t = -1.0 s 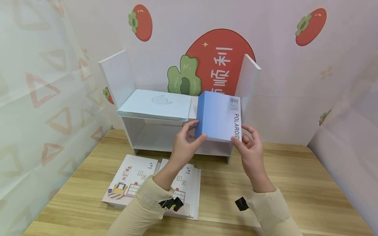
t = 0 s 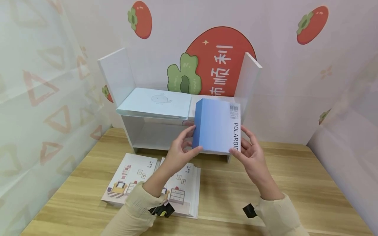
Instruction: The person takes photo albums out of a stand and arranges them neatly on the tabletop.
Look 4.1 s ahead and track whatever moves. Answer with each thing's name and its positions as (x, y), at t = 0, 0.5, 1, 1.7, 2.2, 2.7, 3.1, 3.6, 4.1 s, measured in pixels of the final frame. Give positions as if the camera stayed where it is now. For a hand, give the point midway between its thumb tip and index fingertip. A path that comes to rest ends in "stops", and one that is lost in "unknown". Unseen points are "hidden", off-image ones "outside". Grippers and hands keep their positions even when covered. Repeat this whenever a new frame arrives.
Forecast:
blue Polaroid photo album: (217, 126) (216, 136) (218, 147) (219, 161) (220, 168) (222, 176) (223, 181) (222, 185) (222, 188)
left hand: (199, 137) (194, 145) (198, 157) (200, 169) (201, 177) (203, 185) (203, 190) (202, 194) (203, 195)
right hand: (237, 138) (236, 144) (238, 152) (238, 164) (238, 170) (238, 176) (238, 179) (237, 182) (238, 185)

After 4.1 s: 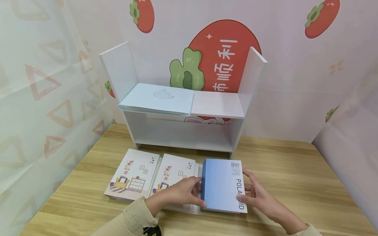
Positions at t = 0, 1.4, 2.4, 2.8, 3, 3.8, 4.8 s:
blue Polaroid photo album: (224, 186) (221, 189) (222, 191) (217, 197) stops
left hand: (204, 192) (205, 193) (205, 189) (184, 167) (168, 154) (118, 113) (122, 104)
right hand: (240, 183) (234, 190) (239, 187) (244, 169) (245, 160) (227, 126) (189, 110)

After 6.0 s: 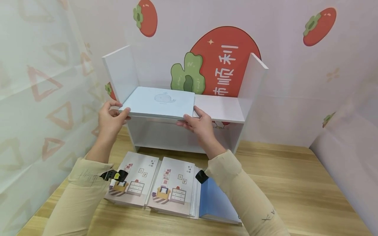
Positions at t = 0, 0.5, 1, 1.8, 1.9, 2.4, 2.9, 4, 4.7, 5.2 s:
pale blue whale photo album: (158, 104) (158, 105) (157, 107) (159, 113) (160, 115) (167, 121) (174, 127) (195, 144) (219, 148) (239, 152)
left hand: (125, 107) (124, 112) (124, 117) (128, 125) (129, 126) (136, 133) (141, 138) (161, 153) (182, 155) (200, 157)
right hand: (188, 110) (188, 115) (188, 116) (191, 116) (193, 118) (199, 125) (206, 131) (227, 148) (252, 154) (275, 157)

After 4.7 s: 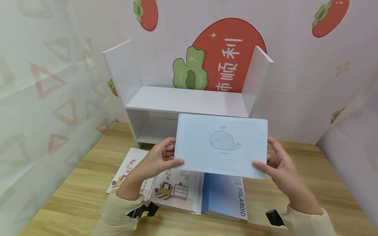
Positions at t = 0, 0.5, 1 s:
pale blue whale photo album: (221, 146) (242, 149) hidden
left hand: (184, 152) (202, 155) unknown
right hand: (256, 152) (280, 155) unknown

